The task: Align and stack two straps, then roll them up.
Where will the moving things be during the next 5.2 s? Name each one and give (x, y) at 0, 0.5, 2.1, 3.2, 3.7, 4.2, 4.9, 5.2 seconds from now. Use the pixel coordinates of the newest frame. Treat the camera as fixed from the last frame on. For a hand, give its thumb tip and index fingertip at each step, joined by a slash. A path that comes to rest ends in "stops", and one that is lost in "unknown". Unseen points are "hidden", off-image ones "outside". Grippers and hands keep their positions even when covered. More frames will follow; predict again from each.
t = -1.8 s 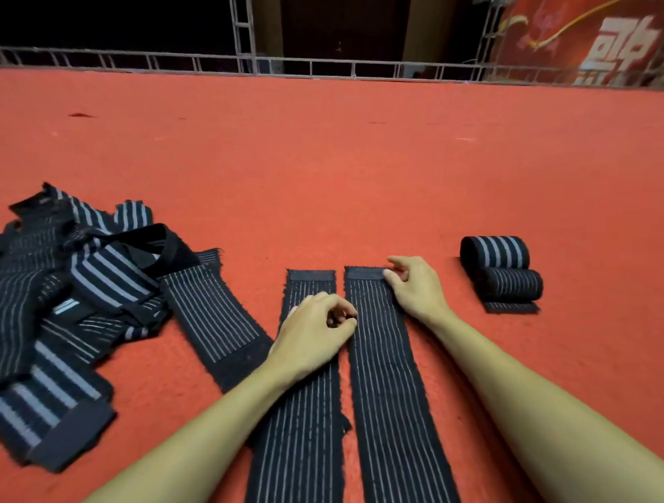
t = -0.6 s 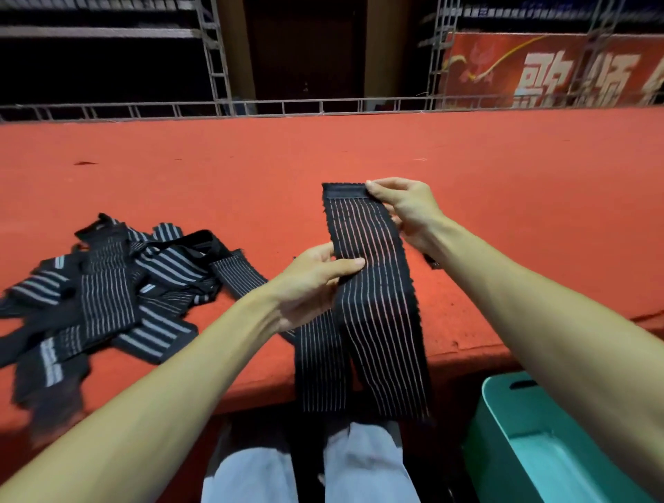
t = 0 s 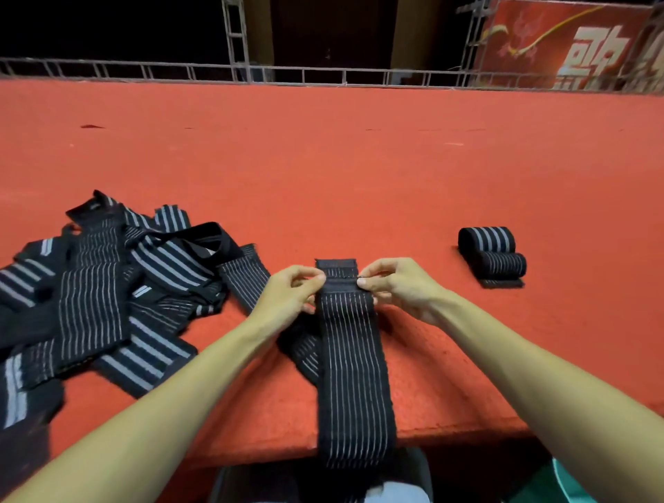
black pinstriped strap: (353, 368) (348, 337) (397, 340) (349, 343) (348, 340) (352, 340) (351, 336) (349, 334)
left hand: (323, 277)/(325, 276) (322, 256)/(323, 257) (370, 195)/(384, 200) (333, 259)/(336, 254) (329, 264)/(337, 258) (330, 252)/(338, 261) (330, 267)/(341, 254) (338, 265)/(340, 250)
right hand: (358, 287)/(361, 281) (346, 258)/(347, 258) (402, 153)/(393, 168) (345, 264)/(344, 260) (346, 254)/(344, 268) (344, 271)/(346, 261) (346, 261)/(344, 261) (345, 275)/(349, 264)

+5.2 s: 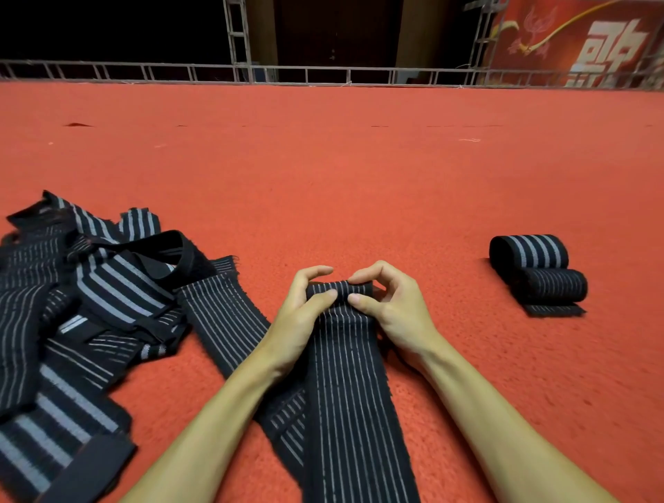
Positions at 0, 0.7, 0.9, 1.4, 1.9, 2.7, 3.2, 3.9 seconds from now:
black pinstriped strap: (351, 386) (351, 386) (351, 382) (347, 384) (353, 374) (342, 346) (347, 330) (318, 324)
left hand: (336, 287)/(339, 267) (320, 300)/(329, 266) (325, 294)/(331, 264) (322, 294)/(315, 260) (326, 298)/(332, 256) (330, 311)/(335, 274) (333, 285)/(333, 269) (276, 264)/(297, 273)
right hand: (346, 301)/(351, 286) (343, 286)/(341, 293) (341, 296)/(343, 284) (339, 312)/(338, 287) (342, 300)/(339, 280) (340, 276)/(330, 282) (345, 296)/(347, 280) (317, 331)/(322, 276)

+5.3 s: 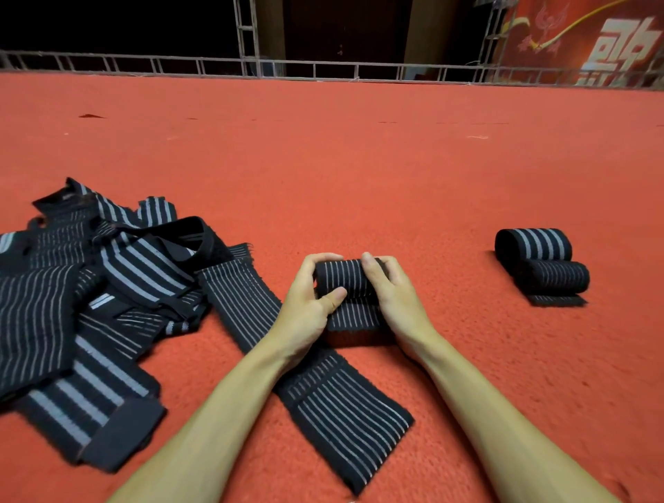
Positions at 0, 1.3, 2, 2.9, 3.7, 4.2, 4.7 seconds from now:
black pinstriped strap: (350, 290) (574, 308) (579, 300) stops
black pinstriped strap with velcro patch: (306, 375) (306, 375) (306, 375) (306, 375) (362, 367) (338, 372) (322, 374)
left hand: (343, 290)/(344, 259) (560, 317)/(550, 298) (545, 305)/(518, 273) (206, 334)/(218, 315) (238, 334)/(243, 314) (253, 281)/(251, 273) (251, 278)/(250, 275)
right hand: (362, 252)/(357, 269) (588, 313)/(590, 290) (601, 297)/(617, 282) (270, 301)/(291, 287) (359, 322)/(371, 333) (302, 286)/(311, 267) (298, 299)/(304, 310)

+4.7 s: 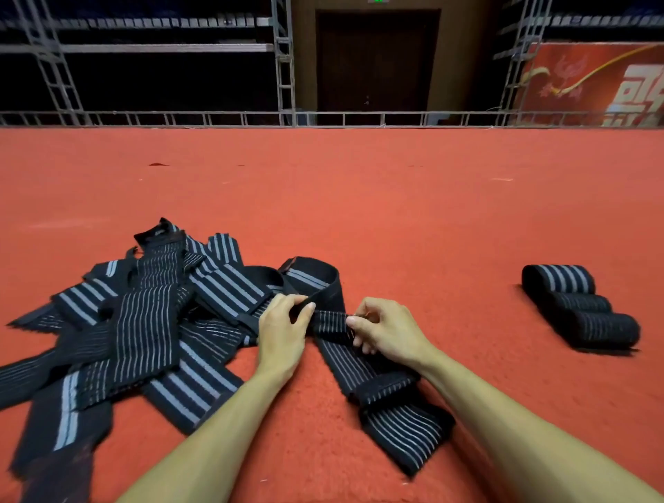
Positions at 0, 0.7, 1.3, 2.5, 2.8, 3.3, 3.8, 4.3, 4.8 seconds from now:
black pinstriped strap with velcro patch: (373, 382) (424, 353) (570, 397) (475, 413) (480, 420) stops
black strap with double grey stripe: (306, 280) (306, 280) (306, 280) (306, 280) (306, 280) (306, 274) (408, 281) (419, 291) (439, 412)
left hand: (311, 301)/(309, 299) (399, 294)/(421, 257) (552, 327)/(550, 321) (435, 348)/(430, 331) (326, 325)/(335, 322) (290, 315)/(299, 300) (373, 315)/(368, 252) (404, 274)/(405, 280) (420, 380)/(417, 391)
right hand: (350, 320)/(356, 328) (435, 288)/(429, 239) (528, 168)/(527, 188) (428, 294)/(422, 282) (349, 274)/(362, 268) (340, 285)/(345, 248) (434, 297)/(425, 252) (445, 309)/(449, 244) (492, 339)/(490, 344)

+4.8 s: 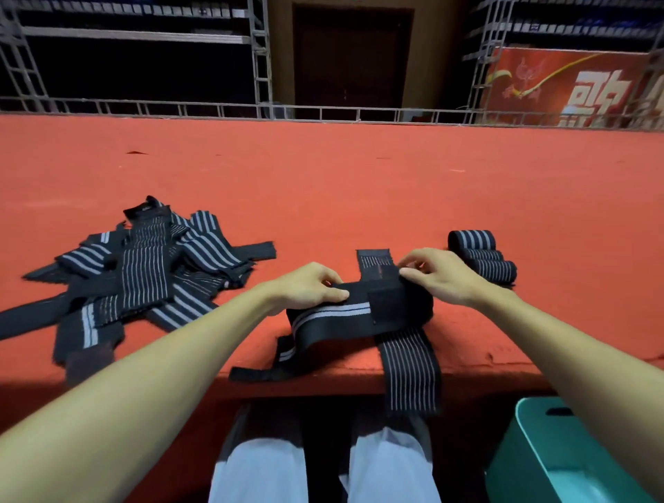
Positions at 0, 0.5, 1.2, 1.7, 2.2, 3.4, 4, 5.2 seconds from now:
black strap with double grey stripe: (358, 309) (347, 293) (319, 279) (347, 302) (336, 307) (344, 324) stops
black strap with wide grey stripes: (211, 251) (211, 251) (211, 251) (211, 251) (211, 251) (211, 251) (208, 251) (194, 241)
left hand: (348, 292)/(347, 301) (311, 287)/(320, 290) (302, 269)/(308, 265) (334, 279)/(334, 280) (323, 274)/(319, 259) (239, 293)/(256, 289) (193, 284)/(208, 277) (227, 274)/(230, 274)
right hand: (399, 267)/(400, 273) (401, 266)/(411, 290) (352, 203)/(357, 207) (336, 204)/(340, 196) (326, 229)/(326, 219) (319, 280)/(316, 282) (240, 260)/(244, 258) (273, 250)/(284, 261)

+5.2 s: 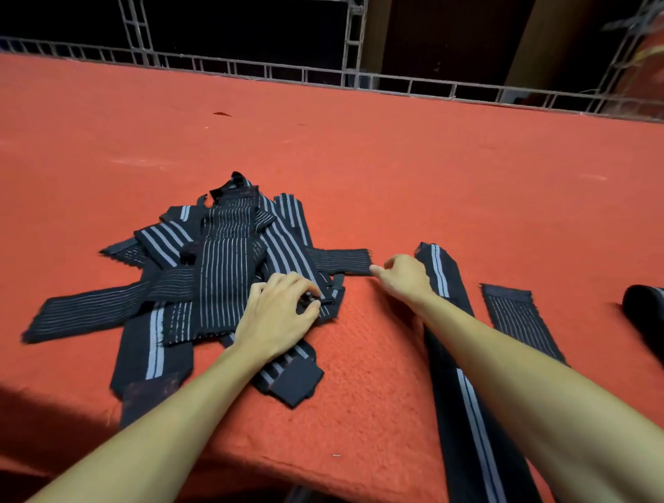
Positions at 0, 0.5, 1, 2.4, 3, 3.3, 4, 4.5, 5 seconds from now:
black pinstriped strap: (340, 261) (329, 258) (340, 252) (381, 298) (332, 282) (363, 268) (517, 336) (522, 347) (662, 375)
black strap with wide grey stripes: (287, 254) (287, 254) (287, 254) (329, 247) (297, 248) (303, 240) (347, 287) stops
left hand: (318, 298)/(321, 296) (318, 299)/(319, 295) (319, 294)/(317, 293) (314, 286)/(326, 281) (280, 301)/(290, 295) (283, 281)/(302, 270) (440, 319)/(438, 306) (447, 307)/(445, 304) (521, 308)/(526, 307)
right hand: (371, 266)/(382, 281) (331, 250)/(348, 262) (374, 252)/(369, 252) (495, 308)/(474, 296) (327, 278)/(343, 262) (367, 245)/(372, 241) (536, 337)/(539, 329) (543, 345)/(540, 333) (541, 293)/(529, 319)

